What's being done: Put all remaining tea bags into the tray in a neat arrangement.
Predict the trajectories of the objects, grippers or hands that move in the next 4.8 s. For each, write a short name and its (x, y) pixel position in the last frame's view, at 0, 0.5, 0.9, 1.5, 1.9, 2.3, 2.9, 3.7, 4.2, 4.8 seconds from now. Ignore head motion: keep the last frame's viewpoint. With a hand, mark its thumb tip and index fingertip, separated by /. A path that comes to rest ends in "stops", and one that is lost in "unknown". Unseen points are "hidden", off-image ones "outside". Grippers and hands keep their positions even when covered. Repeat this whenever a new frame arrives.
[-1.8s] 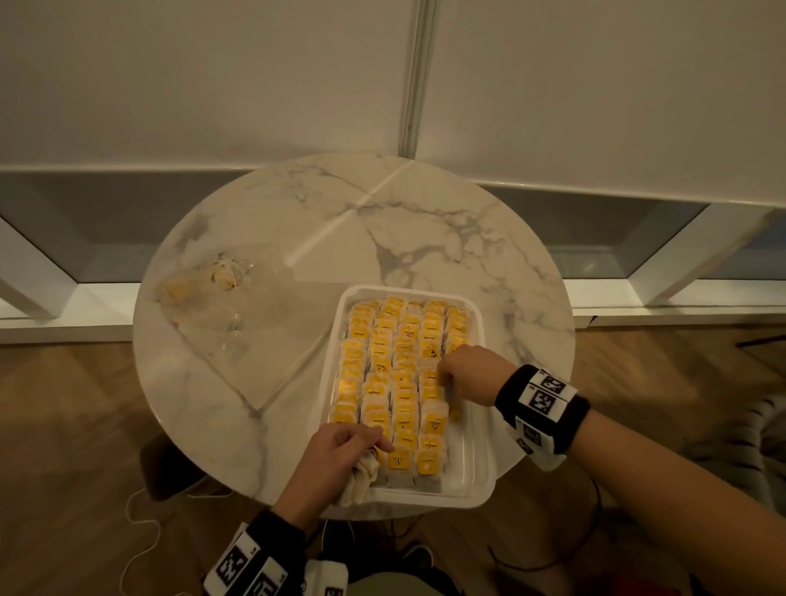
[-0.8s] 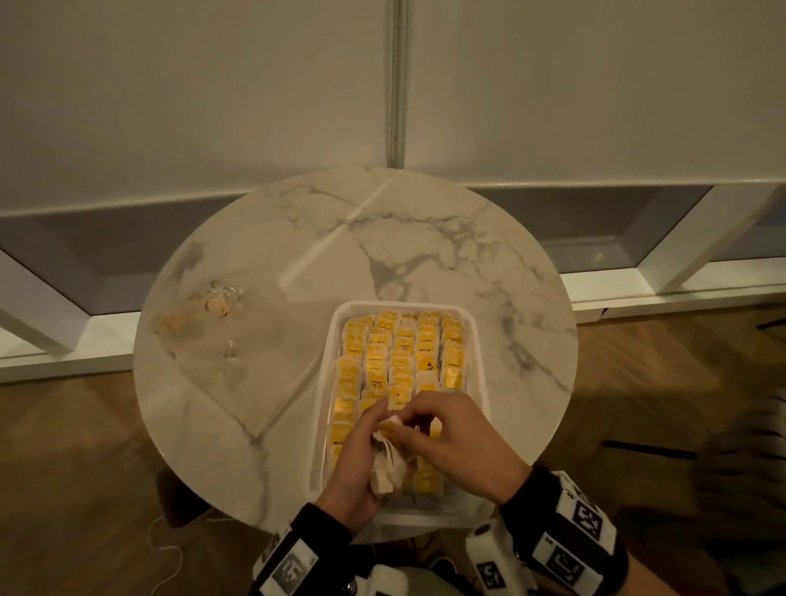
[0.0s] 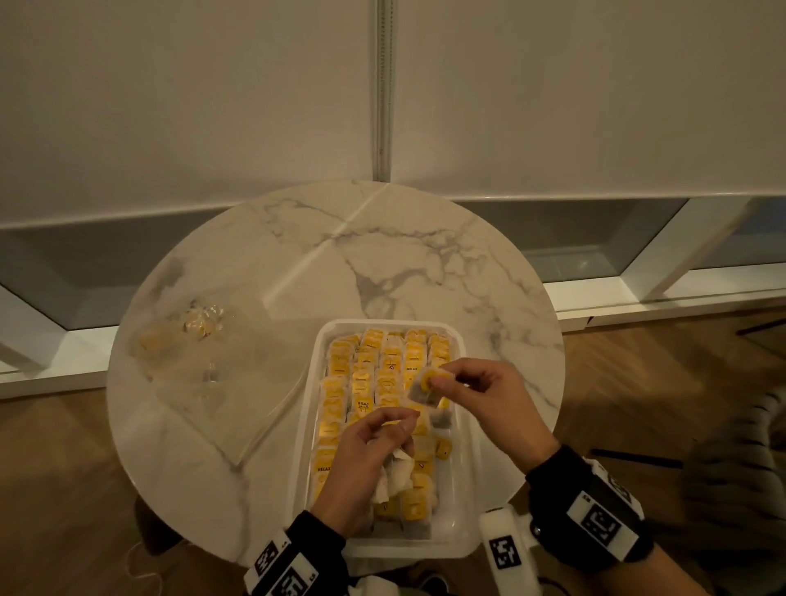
small bunch of tea bags: (393, 474) (407, 474) (409, 475) (360, 512) (357, 516) (357, 516) (353, 517) (360, 507) (361, 484) (355, 489)
yellow-tagged tea bag: (427, 386) (449, 398) (456, 406) (440, 429) (438, 408) (436, 414) (433, 399) (444, 414) stops
yellow-tagged tea bag: hidden hidden hidden hidden hidden hidden hidden (383, 483) (404, 457) (429, 454)
left hand: (413, 422)/(418, 422) (427, 421)/(424, 412) (426, 426)/(424, 428) (375, 463)/(377, 466) (366, 466)/(370, 471) (364, 470)/(367, 474) (363, 463)/(367, 471) (361, 440)/(385, 449) (402, 469)/(400, 463) (403, 479)/(394, 465)
right hand: (434, 380)/(430, 385) (455, 397)/(445, 389) (470, 403)/(461, 396) (442, 419)/(446, 424) (455, 408)/(457, 407) (441, 433)/(445, 439) (437, 427)/(440, 431) (382, 456)/(383, 471) (419, 449)/(416, 454) (443, 445)/(437, 445)

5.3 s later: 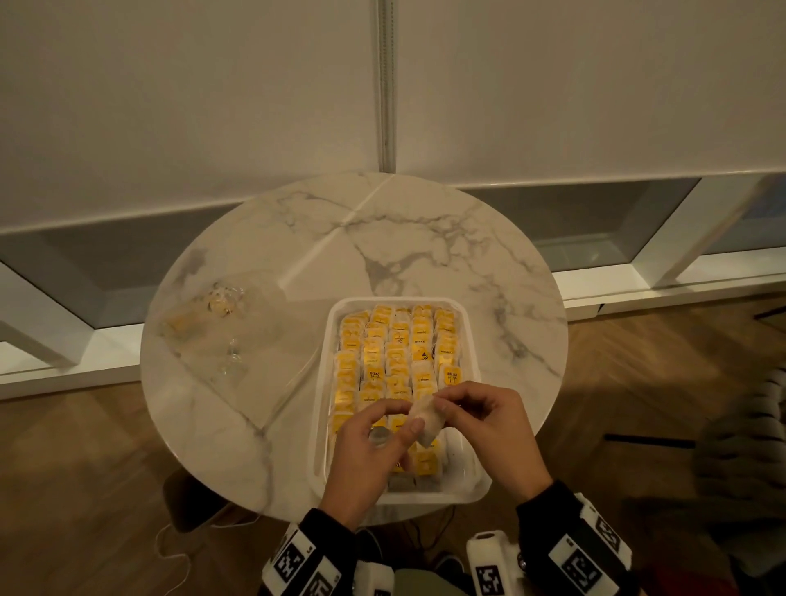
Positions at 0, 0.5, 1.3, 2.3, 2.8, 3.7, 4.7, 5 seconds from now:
small bunch of tea bags: (379, 437) (397, 466) (351, 464) (342, 448) (380, 453) (381, 469) hidden hidden
yellow-tagged tea bag: (426, 418) (432, 422) (449, 397) (441, 391) (450, 374) stops
yellow-tagged tea bag: hidden hidden hidden hidden hidden (423, 401) (439, 395) (443, 395)
left hand: (419, 419)/(417, 413) (437, 416)/(439, 428) (361, 415)/(374, 420) (335, 389)/(369, 400) (380, 380)/(415, 394) (411, 398)/(425, 415) (432, 399)/(432, 394) (435, 399)/(437, 395)
right hand: (438, 403)/(433, 403) (448, 409)/(431, 404) (451, 389)/(443, 392) (444, 389)/(441, 396) (381, 428)/(373, 414) (436, 383)/(432, 387) (449, 387)/(439, 392) (451, 390)/(447, 386)

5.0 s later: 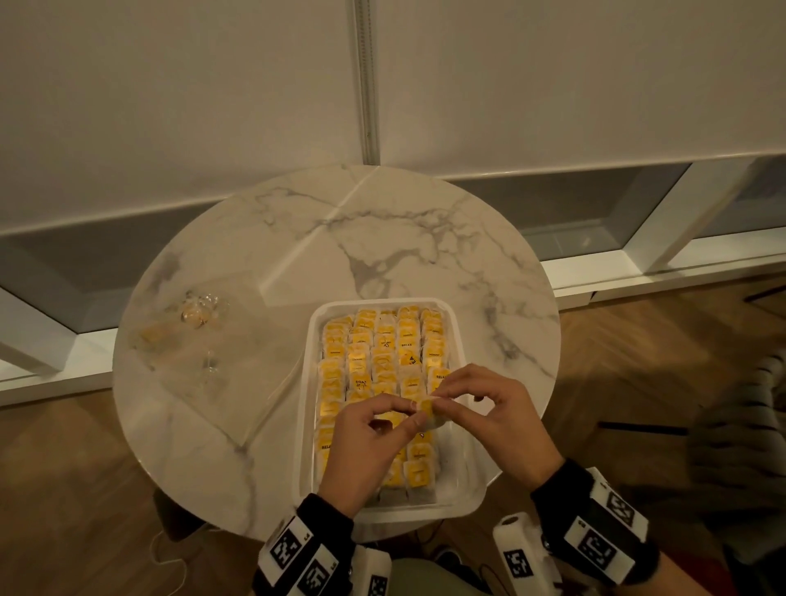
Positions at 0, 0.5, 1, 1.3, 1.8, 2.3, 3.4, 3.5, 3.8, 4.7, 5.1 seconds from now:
yellow-tagged tea bag: (429, 412) (443, 405) (453, 419) (454, 427) (443, 405) (444, 422) (440, 403) stops
yellow-tagged tea bag: hidden hidden hidden hidden hidden hidden (387, 437) (387, 436) (394, 434) (414, 427) (431, 432)
left hand: (422, 413)/(423, 410) (440, 392)/(439, 389) (452, 411)/(450, 411) (452, 421)/(453, 419) (442, 394)/(444, 390) (456, 432)/(452, 412) (377, 424)/(381, 415) (378, 421)/(379, 414) (399, 418)/(401, 411) (405, 416)/(405, 422) (419, 424)/(423, 428)
right hand: (437, 404)/(434, 401) (448, 396)/(442, 394) (480, 416)/(475, 402) (479, 449)/(480, 437) (471, 463)/(479, 448) (471, 462)/(483, 466) (395, 442)/(396, 452) (394, 443)/(395, 449) (398, 439)/(393, 438) (404, 438)/(397, 431) (408, 439)/(402, 433)

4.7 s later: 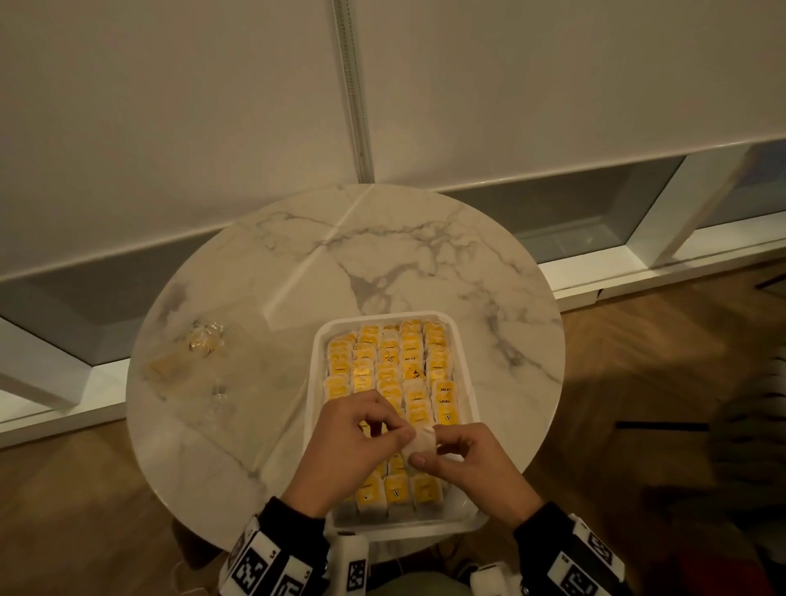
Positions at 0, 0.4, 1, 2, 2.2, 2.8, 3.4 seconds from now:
yellow-tagged tea bag: (420, 442) (437, 447) (435, 434) (455, 431) (454, 450) (449, 426) (449, 426)
left hand: (411, 433)/(411, 439) (425, 439)/(428, 444) (450, 442)/(448, 439) (461, 414)/(467, 406) (469, 457)/(470, 447) (427, 404)/(432, 396) (276, 423)/(268, 410)
right hand: (412, 455)/(405, 448) (415, 455)/(409, 449) (475, 456)/(473, 430) (485, 472)/(488, 450) (484, 471)/(486, 453) (496, 457)/(502, 450) (374, 499)/(365, 491)

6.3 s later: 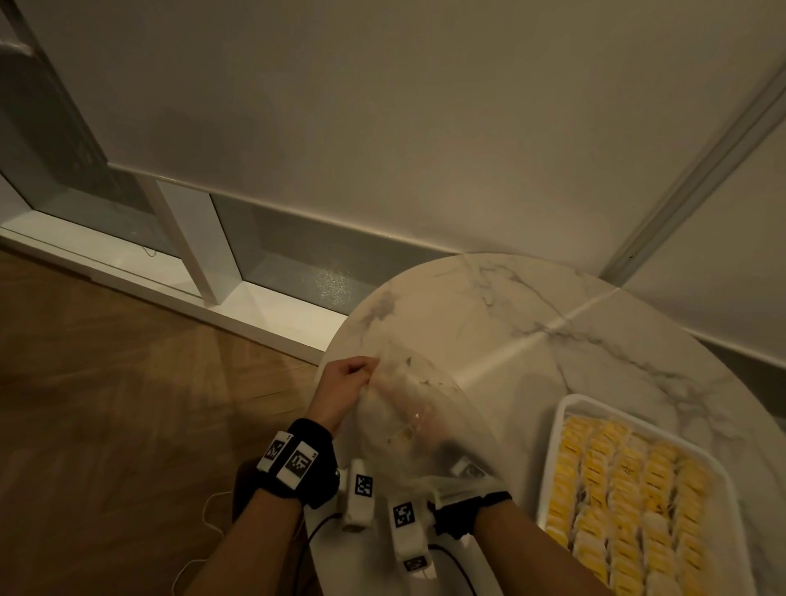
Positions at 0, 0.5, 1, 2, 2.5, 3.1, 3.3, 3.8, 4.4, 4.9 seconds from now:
clear plastic bag: (420, 418) (420, 400) (425, 406) (423, 413) stops
large bunch of tea bags: hidden (458, 477) (542, 469) outside outside outside outside outside outside outside
left hand: (376, 363)/(385, 362) (364, 327)/(366, 330) (355, 350)/(355, 356) outside outside outside outside outside outside outside

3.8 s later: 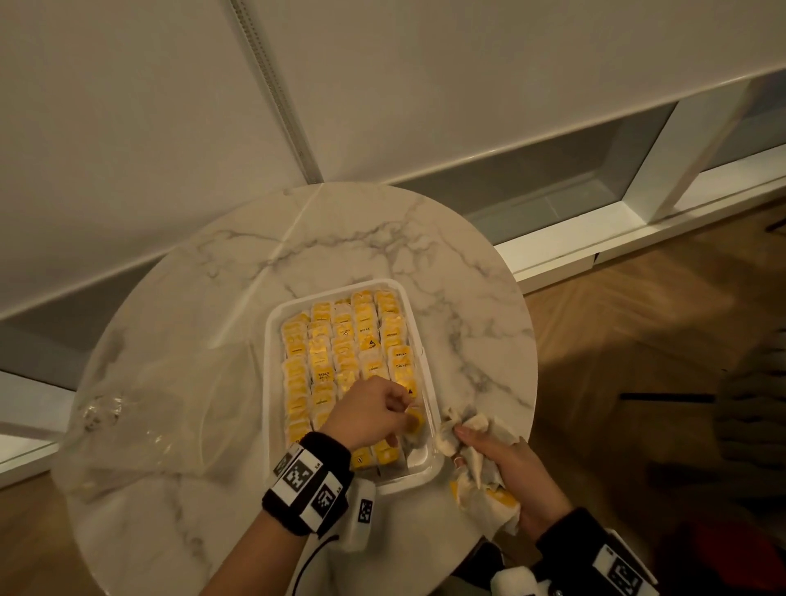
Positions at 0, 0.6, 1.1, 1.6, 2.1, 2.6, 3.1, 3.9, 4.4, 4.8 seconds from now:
yellow-tagged tea bag: (413, 420) (407, 394) (417, 416) (418, 415) (405, 393) (405, 393) hidden hidden hidden hidden
yellow-tagged tea bag: hidden hidden hidden hidden (428, 450) (385, 407) (409, 418) (416, 429) (413, 411) (418, 427)
left hand: (412, 420)/(414, 415) (413, 386)/(419, 374) (422, 419)/(419, 413) (419, 415)/(420, 404) (432, 429)/(428, 424) (384, 414)/(385, 375) (404, 425)/(412, 411) (409, 426)/(415, 421) (403, 389)/(412, 381) (419, 429)/(421, 426)
right hand: (460, 429)/(450, 420) (435, 452)/(434, 454) (437, 452)/(435, 457) (435, 452)/(435, 457) (440, 438)/(431, 434) (434, 431)/(427, 428) (432, 436)/(434, 442) (435, 440)/(439, 448) stops

